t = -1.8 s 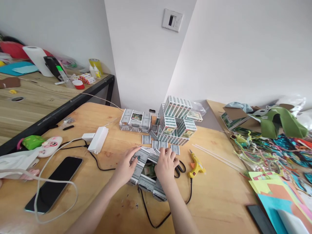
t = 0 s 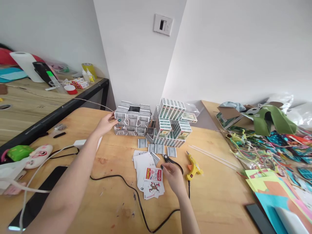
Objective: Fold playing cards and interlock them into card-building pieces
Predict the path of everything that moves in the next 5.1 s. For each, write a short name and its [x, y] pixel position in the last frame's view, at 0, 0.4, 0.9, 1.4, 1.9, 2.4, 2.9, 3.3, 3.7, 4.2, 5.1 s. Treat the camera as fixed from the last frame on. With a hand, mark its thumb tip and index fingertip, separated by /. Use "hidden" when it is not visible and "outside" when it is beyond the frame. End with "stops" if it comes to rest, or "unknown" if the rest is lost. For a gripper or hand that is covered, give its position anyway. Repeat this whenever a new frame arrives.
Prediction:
stack of playing cards: [148, 174] [148, 175] [147, 173] [143, 169] [143, 172] [144, 162] [137, 151] [136, 148] [136, 148] [135, 150] [127, 149]
playing card with red advertising print: [153, 174] [154, 174] [152, 174] [147, 169] [146, 170] [146, 163] hidden hidden hidden hidden [129, 147]
left hand: [121, 120]/[119, 112] [117, 121]/[111, 110] [142, 159]/[143, 156] [141, 176]/[145, 151] [140, 175]/[148, 161] [138, 165]/[144, 157] [136, 154]/[135, 143] [135, 146]/[131, 141] [130, 143]/[131, 140] [131, 147]/[133, 144] [127, 147]/[128, 143]
right hand: [163, 167]/[162, 167] [159, 176]/[159, 165] [156, 192]/[157, 166] [148, 178]/[150, 156] [148, 179]/[148, 155] [150, 166]/[151, 152] [143, 157]/[143, 145] [144, 147]/[141, 147] [144, 145]/[141, 144] [144, 148]/[141, 147] [152, 154]/[155, 148]

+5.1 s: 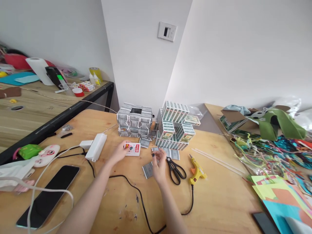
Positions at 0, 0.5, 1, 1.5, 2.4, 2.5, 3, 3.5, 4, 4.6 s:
playing card with red advertising print: [132, 148] [129, 143] [128, 141] [134, 151] [141, 149] [140, 149] [140, 150] [140, 152] [142, 154] [141, 149]
strip of interlocked folded cards: [150, 170] [153, 168] [153, 167] [151, 170] [156, 154] [157, 152] [159, 153] [157, 155] [157, 156] [160, 156]
left hand: [131, 148]/[132, 145] [127, 143]/[127, 140] [127, 142]/[126, 140] [132, 149]/[132, 148] [139, 146]/[137, 143] [139, 146]/[138, 143] [137, 148]/[138, 146] [139, 148]/[139, 147] [140, 151]/[141, 150] [139, 153]/[140, 149]
right hand: [155, 156]/[158, 150] [148, 174]/[159, 159] [149, 173]/[163, 159] [146, 176]/[159, 160] [161, 156]/[161, 156] [160, 157]/[162, 158] [161, 156]/[164, 158] [161, 156]/[163, 158] [166, 156]/[165, 158] [163, 160]/[166, 158]

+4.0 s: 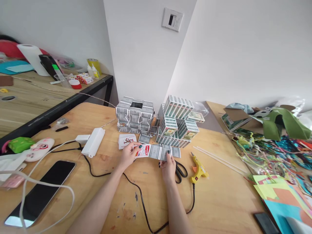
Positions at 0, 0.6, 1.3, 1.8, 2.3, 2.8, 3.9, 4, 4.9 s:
strip of interlocked folded cards: [160, 153] [163, 153] [163, 155] [167, 152] [168, 150] [167, 150] [165, 149] stops
left hand: [140, 148]/[141, 146] [139, 149]/[140, 145] [137, 152]/[142, 155] [140, 149]/[141, 145] [146, 154]/[148, 148] [145, 153]/[145, 142] [146, 150]/[147, 159] [145, 149]/[146, 158] [149, 154]/[148, 164]
right hand: [167, 153]/[166, 155] [164, 157]/[167, 156] [161, 161]/[163, 151] [168, 157]/[168, 152] [170, 153]/[169, 154] [170, 154]/[169, 155] [167, 153]/[165, 156] [168, 153]/[166, 156] [164, 153]/[163, 156]

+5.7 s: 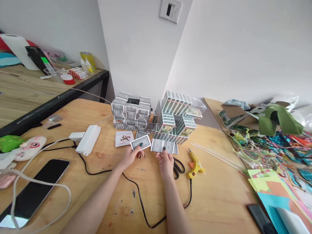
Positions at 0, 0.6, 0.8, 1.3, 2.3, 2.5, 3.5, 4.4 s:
playing card with red advertising print: [140, 143] [141, 144] [141, 144] [142, 148] [147, 154] [148, 154] [149, 157] [148, 158]
strip of interlocked folded cards: [163, 146] [163, 147] [162, 147] [161, 147] [167, 153] [168, 152] [168, 154] [165, 155]
left hand: [142, 146]/[143, 156] [143, 147]/[143, 156] [143, 147]/[143, 156] [144, 150]/[144, 156] [149, 157]/[149, 161] [149, 156]/[150, 162] [148, 151]/[151, 164] [149, 153]/[149, 166]
right hand: [164, 150]/[162, 153] [163, 150]/[161, 152] [163, 150]/[161, 152] [161, 150]/[161, 152] [158, 151]/[157, 147] [159, 150]/[159, 148] [158, 151]/[156, 150] [154, 151]/[153, 151]

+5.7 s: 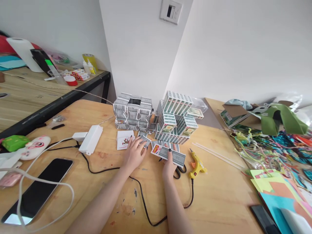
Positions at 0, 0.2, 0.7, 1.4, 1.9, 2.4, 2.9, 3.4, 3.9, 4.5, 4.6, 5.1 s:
playing card with red advertising print: [156, 150] [152, 151] [157, 143] [153, 144] [153, 146] [153, 146] [153, 146] [153, 147] hidden hidden hidden hidden
strip of interlocked folded cards: [173, 157] [169, 153] [172, 151] [168, 150] [169, 150] [169, 151] [168, 150] [167, 152] [166, 151] [165, 156] [165, 156] [161, 147]
joker playing card: [144, 141] [145, 142] [143, 141] [144, 142] [144, 144] [144, 144] [145, 144] [147, 146] [149, 147] [146, 152] [147, 153] [143, 150]
left hand: [146, 149]/[148, 143] [146, 151]/[147, 141] [146, 147]/[142, 136] [146, 148]/[141, 139] [147, 150]/[141, 139] [146, 151]/[143, 141] [147, 150]/[144, 142] [149, 152]/[146, 141] [151, 154]/[146, 140] [150, 153]/[145, 150] [150, 153]/[146, 151] [146, 148]/[145, 145]
right hand: [171, 152]/[173, 145] [170, 150]/[169, 144] [168, 150]/[169, 147] [163, 150]/[163, 150] [163, 151]/[163, 151] [163, 151]/[162, 152] [162, 151]/[162, 152] [160, 152]/[161, 152] [160, 152]/[159, 153] [156, 157]/[156, 154] [156, 157]/[157, 155] [166, 150]/[167, 154]

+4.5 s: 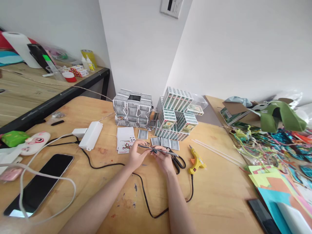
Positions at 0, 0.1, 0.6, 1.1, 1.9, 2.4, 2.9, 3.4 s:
strip of interlocked folded cards: [165, 151] [165, 152] [161, 143] [157, 147] [152, 164] stops
joker playing card: [146, 148] [147, 148] [142, 146] [139, 149] [137, 162] stops
red joker playing card: [125, 146] [125, 146] [125, 146] [125, 146] [125, 147] [122, 141] [140, 148] [141, 149]
folded card square: [165, 142] [165, 142] [165, 142] [165, 142] [165, 142] [165, 143] [159, 144] [156, 144]
left hand: [150, 149]/[145, 145] [150, 149]/[146, 147] [146, 144]/[144, 141] [145, 146]/[144, 147] [125, 151]/[124, 141] [122, 142]/[122, 139] [138, 148]/[138, 143] [140, 148]/[140, 145]
right hand: [156, 152]/[156, 150] [156, 153]/[157, 150] [165, 146]/[167, 150] [159, 149]/[161, 147] [163, 151]/[163, 150] [162, 147]/[170, 141] [157, 150]/[164, 140] [154, 151]/[162, 142]

